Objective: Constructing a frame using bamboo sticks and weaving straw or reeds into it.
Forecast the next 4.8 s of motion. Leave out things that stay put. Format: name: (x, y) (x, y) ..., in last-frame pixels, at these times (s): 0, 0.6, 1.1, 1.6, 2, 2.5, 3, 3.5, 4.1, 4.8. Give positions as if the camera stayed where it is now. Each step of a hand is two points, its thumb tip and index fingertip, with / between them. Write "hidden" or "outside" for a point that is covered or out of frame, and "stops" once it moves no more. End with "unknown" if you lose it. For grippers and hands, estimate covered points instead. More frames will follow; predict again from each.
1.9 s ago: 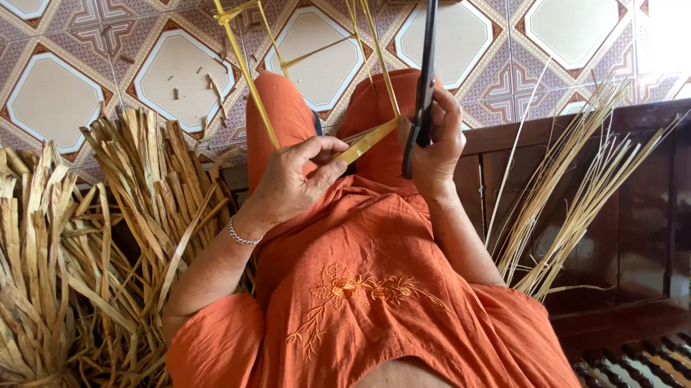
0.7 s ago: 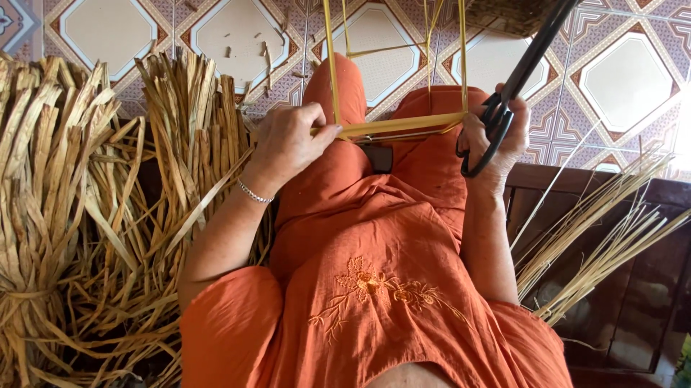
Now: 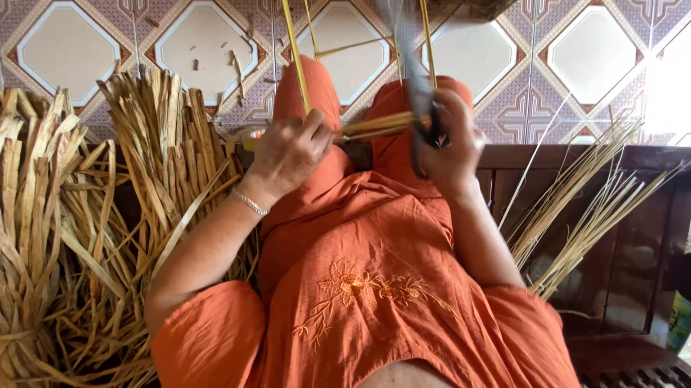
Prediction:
yellow box-shaped wire frame: (362, 59) (399, 46) (393, 26) (395, 27) (395, 29) (394, 25) (403, 30) (396, 25) stops
large black scissors: (417, 92) (460, 14) (435, 134) (361, 148) (349, 122) (343, 111) (452, 123) (527, 116) (504, 195) (499, 204)
roll of yellow tape: (259, 137) (277, 102) (295, 67) (263, 76) (270, 79) (278, 81) hidden hidden (453, 111) (417, 200)
left hand: (337, 135)/(323, 134) (367, 37)/(346, 34) (319, 55)/(322, 44) (316, 53)/(314, 51) (319, 56)/(316, 54) (318, 54)/(315, 55) (343, 61)/(337, 63) (355, 49)/(354, 54) (382, 79)/(381, 83) (400, 179)/(408, 181)
right hand: (426, 107)/(446, 90) (470, 25)/outside (441, 159)/(435, 123) (380, 162)/(355, 148) (360, 135)/(339, 130) (353, 122)/(333, 122) (454, 139)/(426, 126) (510, 133)/(540, 123) (484, 215)/(508, 206) (423, 194)/(418, 172)

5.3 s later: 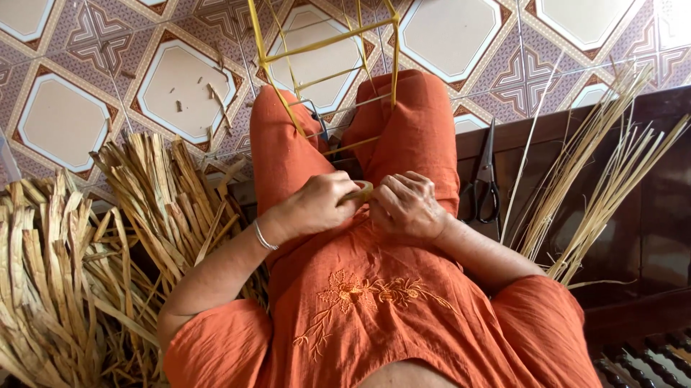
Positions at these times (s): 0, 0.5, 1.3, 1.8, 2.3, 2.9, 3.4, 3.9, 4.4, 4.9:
yellow box-shaped wire frame: (327, 54) (327, 54) (327, 54) (327, 54) (327, 54) (327, 54) (327, 54) (297, 57) (307, 56) (344, 51)
roll of yellow tape: (357, 195) (350, 159) (423, 163) (489, 174) (617, 246) (613, 255) stops
long pale reed strip: (526, 151) (526, 151) (526, 151) (526, 151) (526, 151) (526, 182) (508, 117) (473, 78) (485, 60) (492, 100)
left hand: (355, 200)/(362, 185) (357, 193)/(357, 182) (372, 168)/(385, 164) (426, 177)/(429, 165) (411, 184)/(413, 175) (413, 181)/(416, 173) (404, 40)/outside outside/(288, 5) outside outside
right hand: (373, 196)/(379, 196) (371, 189)/(369, 194) (430, 169)/(439, 142) (491, 173)/(488, 175) (611, 263)/(604, 266) (501, 190)/(510, 192) (495, 84)/(494, 91) (475, 41)/(467, 52) outside/(474, 4) (518, 68)/(508, 60)

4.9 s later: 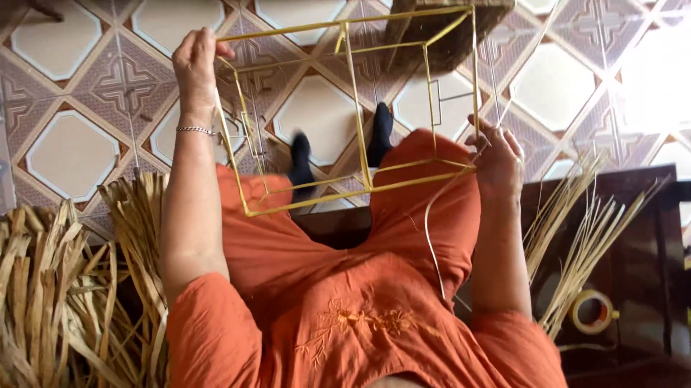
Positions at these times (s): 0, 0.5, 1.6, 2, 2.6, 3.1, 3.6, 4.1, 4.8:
yellow box-shaped wire frame: (351, 108) (347, 125) (335, 107) stops
long pale reed strip: (475, 156) (458, 166) (269, 94) (281, 110) (390, 114) (400, 125) (391, 128) (389, 130) (385, 126)
left hand: (206, 29)/(220, 42) (217, 38)/(231, 54) (283, 97)/(288, 91) (246, 114)/(250, 108) (395, 120)/(394, 106) (405, 126)/(410, 113) (402, 135)/(404, 129) (394, 134)/(395, 127) (381, 134)/(375, 124)
right hand: (496, 131)/(488, 125) (475, 144)/(462, 138) (387, 141)/(379, 148) (420, 111)/(422, 90) (406, 117)/(410, 102) (409, 126)/(407, 130) (408, 136)/(403, 136) (405, 131)/(398, 133) (423, 115)/(420, 118)

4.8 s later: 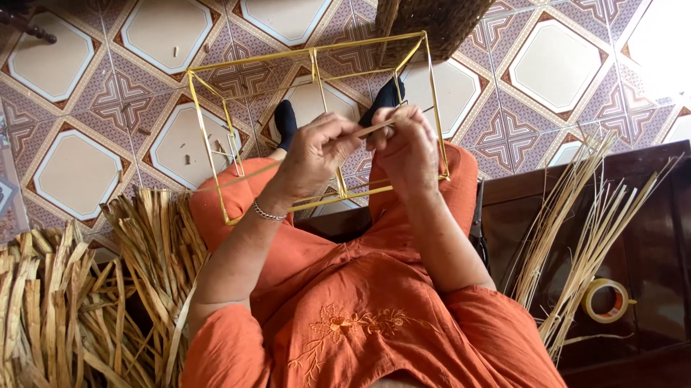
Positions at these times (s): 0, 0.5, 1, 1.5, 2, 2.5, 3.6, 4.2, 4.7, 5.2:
long pale reed strip: (351, 135) (364, 133) (366, 163) (363, 168) (367, 147) (355, 137) (251, 149) (289, 135) (307, 134) (312, 138)
left hand: (360, 140)/(354, 130) (371, 139)/(372, 133) (351, 172)/(359, 174) (356, 184)/(368, 175) (348, 173)/(356, 162) (341, 153)/(340, 153) (173, 128)/(182, 130) (274, 145)/(271, 147) (280, 129)/(277, 133) (286, 151)/(288, 152)
right hand: (401, 118)/(398, 121) (419, 111)/(398, 95) (464, 88)/(436, 105) (476, 68)/(454, 82) (495, 72)/(484, 38) (372, 130)/(369, 131) (315, 130)/(304, 133) (337, 108)/(324, 103) (330, 123)/(319, 128) (363, 109)/(351, 110)

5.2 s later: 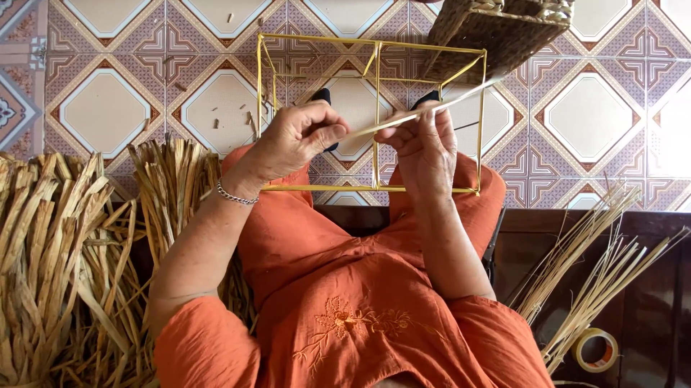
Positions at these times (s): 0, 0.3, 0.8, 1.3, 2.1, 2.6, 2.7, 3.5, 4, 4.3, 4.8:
long pale reed strip: (373, 128) (375, 126) (368, 121) (382, 125) (386, 126) (384, 135) (384, 133) (394, 126) (389, 132) (391, 131) (397, 133)
left hand: (344, 135)/(344, 137) (357, 131)/(350, 132) (318, 75)/(324, 79) (361, 131)/(357, 133) (354, 139)/(356, 135) (372, 140)/(365, 139) (374, 139)/(366, 138) (366, 145)/(361, 144) (335, 99)/(342, 104) (339, 101)/(343, 106) (374, 144)/(371, 136)
right hand: (431, 112)/(418, 109) (408, 119)/(399, 117) (413, 122)/(405, 119) (414, 121)/(401, 114) (426, 119)/(416, 117) (397, 127)/(389, 134) (393, 127)/(384, 134) (399, 129)/(392, 130) (422, 130)/(415, 131) (425, 127)/(415, 123) (409, 127)/(405, 125)

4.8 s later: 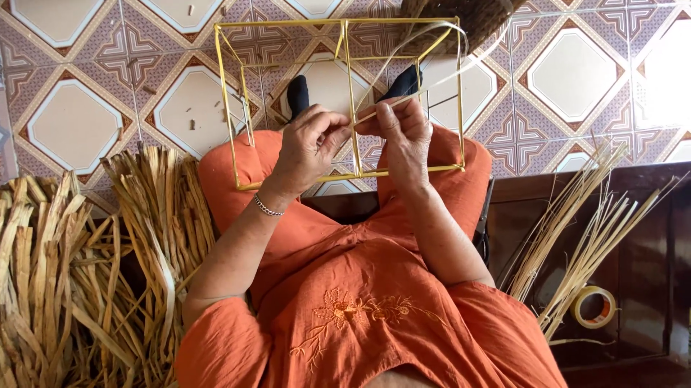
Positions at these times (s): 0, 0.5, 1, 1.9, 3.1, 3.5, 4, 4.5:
yellow box-shaped wire frame: (342, 100) (342, 100) (342, 100) (342, 100) (348, 84) (328, 87) (337, 92) (376, 96)
long pale reed strip: (373, 115) (376, 117) (368, 125) (446, 140) (344, 106) (342, 102) (348, 106) (376, 110)
small bunch of thin reed strips: hidden hidden hidden hidden hidden hidden (532, 220) (548, 228)
left hand: (350, 129)/(346, 122) (348, 114)/(350, 119) (284, 75)/(293, 84) (398, 168)/(397, 167) (307, 162)/(297, 120) (287, 143)/(290, 142) (296, 149)/(298, 137) (375, 176)/(380, 168)
right hand: (384, 108)/(380, 107) (397, 115)/(394, 116) (424, 123)/(421, 121) (478, 107)/(475, 76) (365, 80)/(354, 85) (494, 135)/(485, 134) (525, 240)/(524, 244) (547, 236)/(546, 236)

